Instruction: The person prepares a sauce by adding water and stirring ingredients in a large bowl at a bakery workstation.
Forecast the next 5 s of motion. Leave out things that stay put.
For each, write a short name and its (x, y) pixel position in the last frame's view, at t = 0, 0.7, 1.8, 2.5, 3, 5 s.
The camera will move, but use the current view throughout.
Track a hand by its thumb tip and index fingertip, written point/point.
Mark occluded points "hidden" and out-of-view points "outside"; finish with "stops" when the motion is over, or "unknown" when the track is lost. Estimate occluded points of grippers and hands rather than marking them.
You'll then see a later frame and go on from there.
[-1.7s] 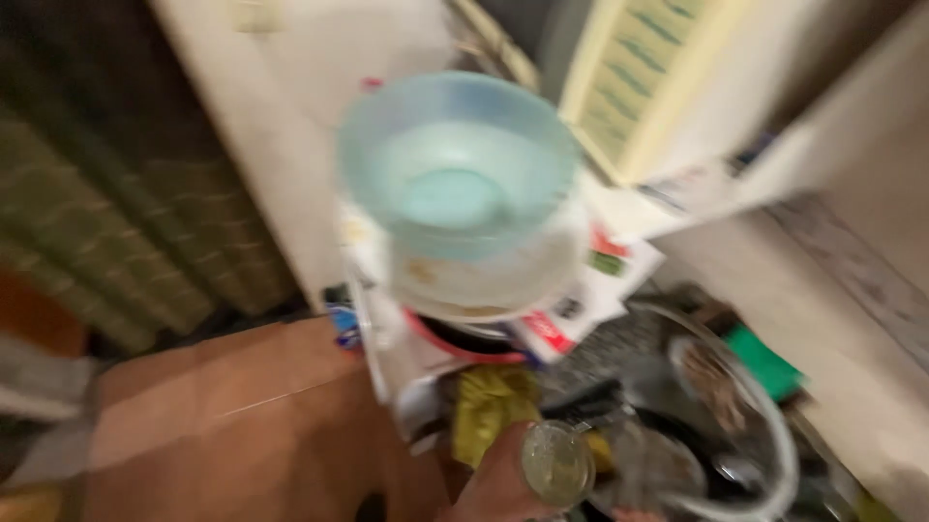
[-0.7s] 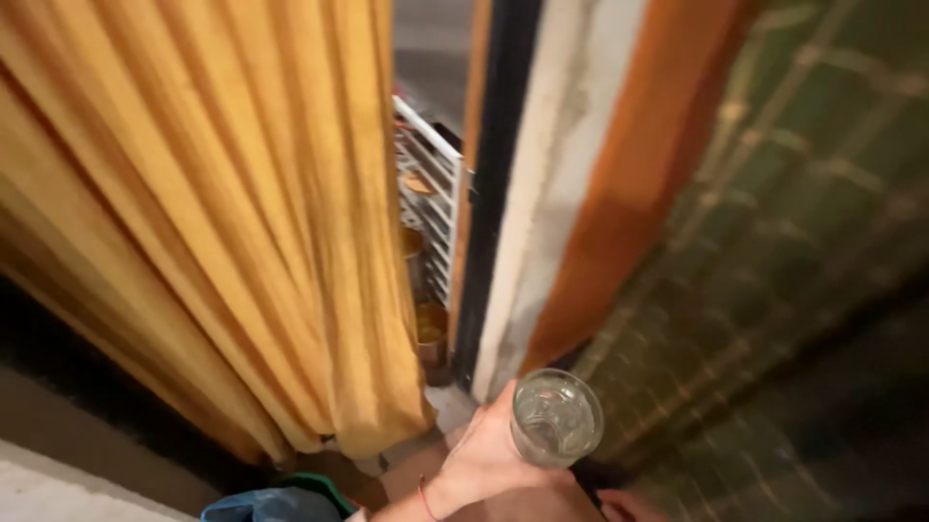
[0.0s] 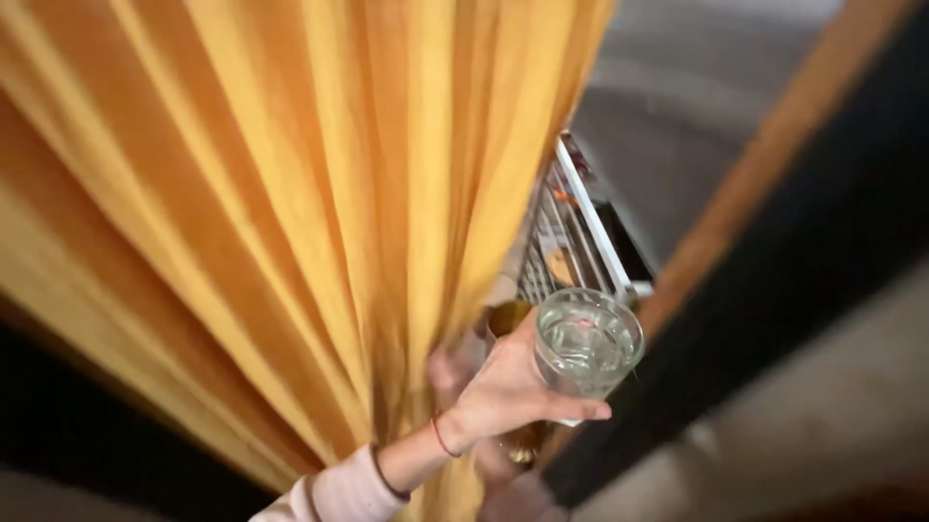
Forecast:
clear drinking glass: (586, 345) (331, 49) (114, 54) (69, 73) (72, 74) (146, 82)
metal spoon: hidden (207, 149) (207, 149) (207, 149) (210, 148) (158, 88)
yellow curtain: (327, 218) (167, 195) hidden hidden hidden hidden
left hand: (606, 419)/(594, 314) (354, 83)/(333, 59) (143, 76)/(113, 68) (88, 96)/(59, 85) (69, 98)/(72, 79) (148, 98)/(145, 89)
right hand: outside/(442, 505) (392, 213)/(376, 208) (245, 152)/(243, 159) (235, 184)/(239, 189) (239, 183)/(246, 186) (209, 124)/(211, 124)

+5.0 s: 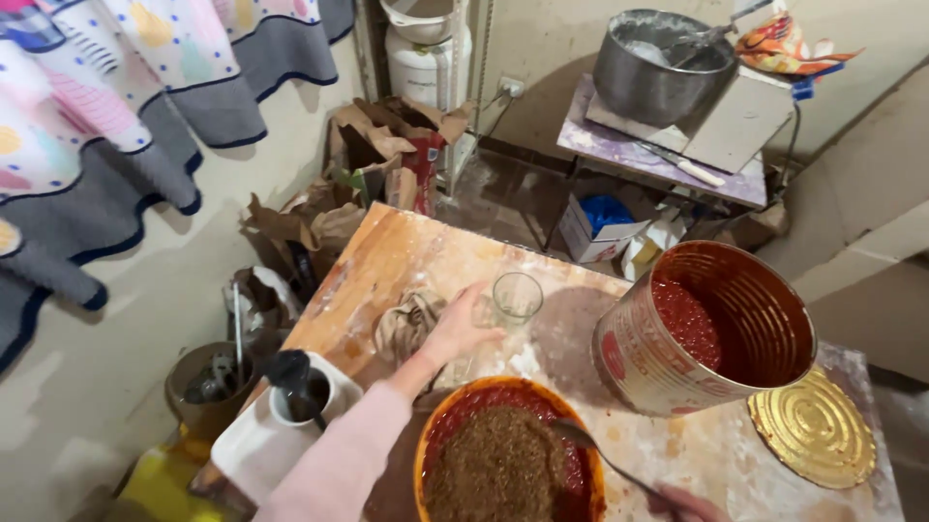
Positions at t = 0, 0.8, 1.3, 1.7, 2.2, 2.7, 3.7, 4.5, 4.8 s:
metal spoon: (610, 464) (575, 476) (577, 517) outside (570, 504) (574, 514) outside outside (573, 519)
left hand: (504, 340)/(488, 287) outside/(420, 448) stops
right hand: (665, 503)/(654, 480) (618, 443)/(595, 437) (616, 470)/(593, 476) (609, 479)/(596, 463) (630, 460)/(605, 451) (624, 462)/(599, 464) (621, 487)/(607, 469) (612, 488)/(599, 488) (624, 464)/(596, 465)

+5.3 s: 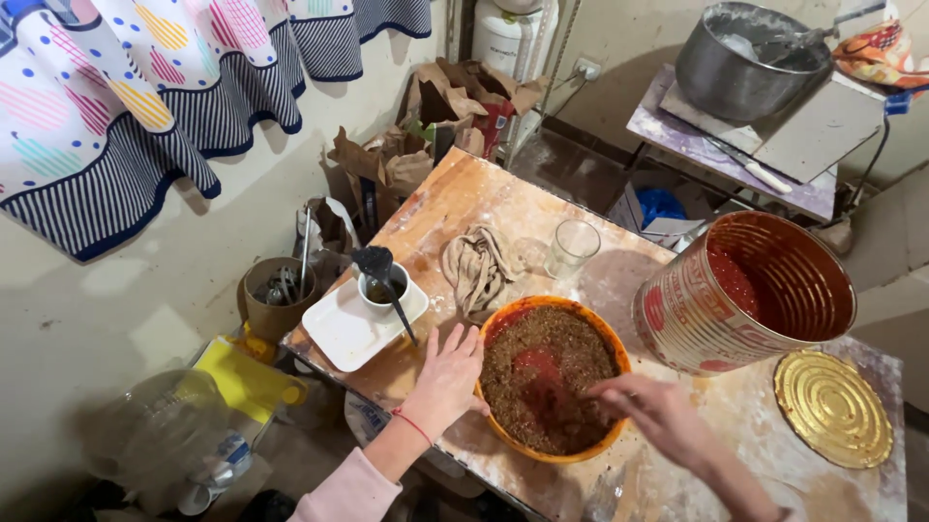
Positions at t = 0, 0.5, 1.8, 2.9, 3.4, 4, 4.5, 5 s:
metal spoon: (584, 396) (604, 341) (600, 429) (604, 378) (590, 435) (569, 401) (573, 383) (551, 378)
right hand: (606, 397)/(590, 387) (624, 348)/(617, 336) (653, 410)/(634, 418) (648, 391)/(627, 383) (637, 432)/(617, 433) (586, 394)/(580, 393) (613, 379)/(593, 382) (566, 373)/(559, 367)

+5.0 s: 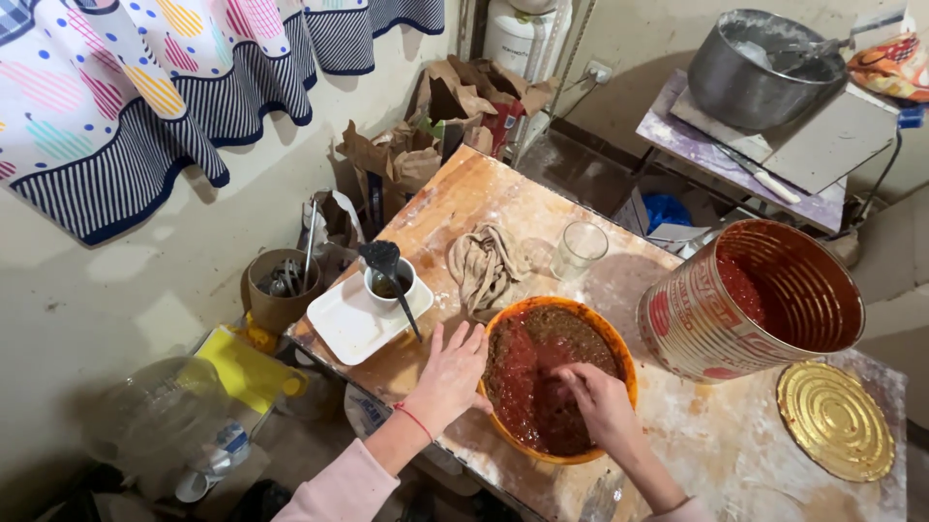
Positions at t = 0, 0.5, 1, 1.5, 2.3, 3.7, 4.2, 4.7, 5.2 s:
metal spoon: (555, 377) (594, 324) (588, 394) (605, 335) (626, 360) (620, 372) (604, 392) (587, 412) (576, 345)
right hand: (569, 373)/(563, 367) (616, 353)/(610, 338) (607, 389)/(599, 380) (619, 342)/(618, 332) (639, 345)/(644, 340) (677, 384)/(649, 381) (649, 379)/(625, 389) (604, 397)/(594, 409) (619, 354)/(601, 349)

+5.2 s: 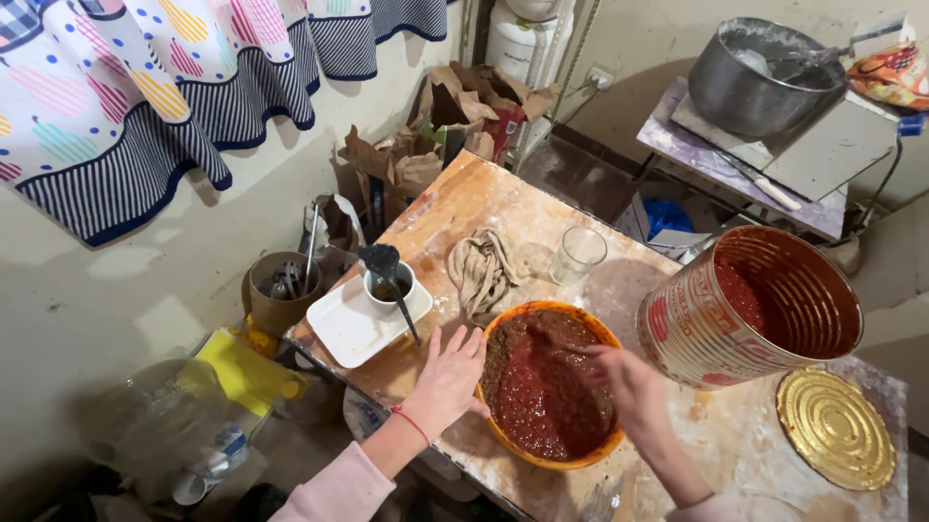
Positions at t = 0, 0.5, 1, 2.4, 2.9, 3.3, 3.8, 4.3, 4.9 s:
metal spoon: (572, 349) (590, 383) (557, 373) (568, 308) (598, 378) (628, 373) (594, 394) (625, 395) (610, 415)
right hand: (614, 359)/(596, 354) (608, 395)/(594, 382) (577, 386)/(567, 369) (588, 318)/(576, 308) (613, 365)/(606, 366) (646, 357)/(648, 361) (670, 405)/(643, 407) (658, 395)/(645, 387) (646, 392)/(626, 402)

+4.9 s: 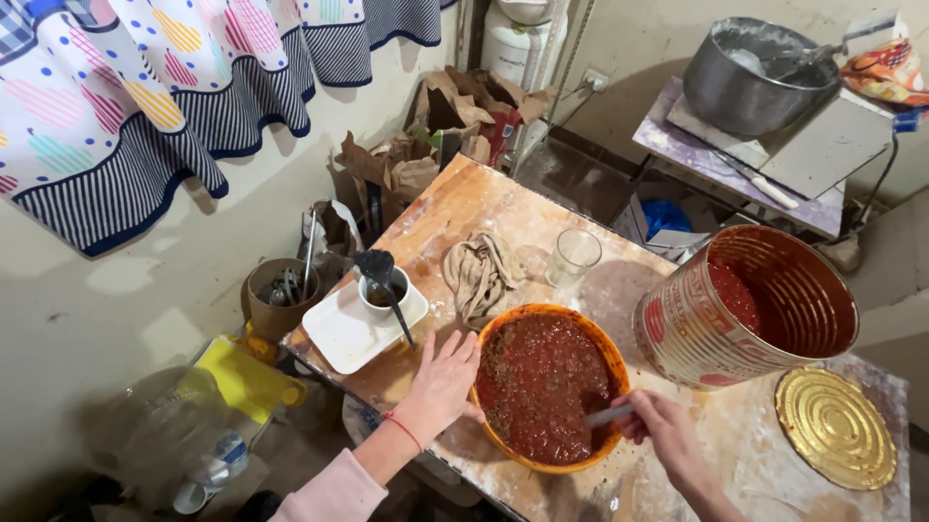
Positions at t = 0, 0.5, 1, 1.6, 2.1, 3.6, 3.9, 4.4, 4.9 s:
metal spoon: (605, 416) (595, 387) (568, 386) (547, 378) (548, 391) (546, 393) (572, 332) (602, 368) (584, 330)
right hand: (641, 393)/(622, 403) (621, 378)/(607, 381) (596, 372)/(581, 380) (573, 366)/(559, 375) (567, 368)/(556, 375) (561, 386)/(559, 383) (599, 346)/(586, 336) (608, 360)/(606, 369) (611, 338)/(602, 327)

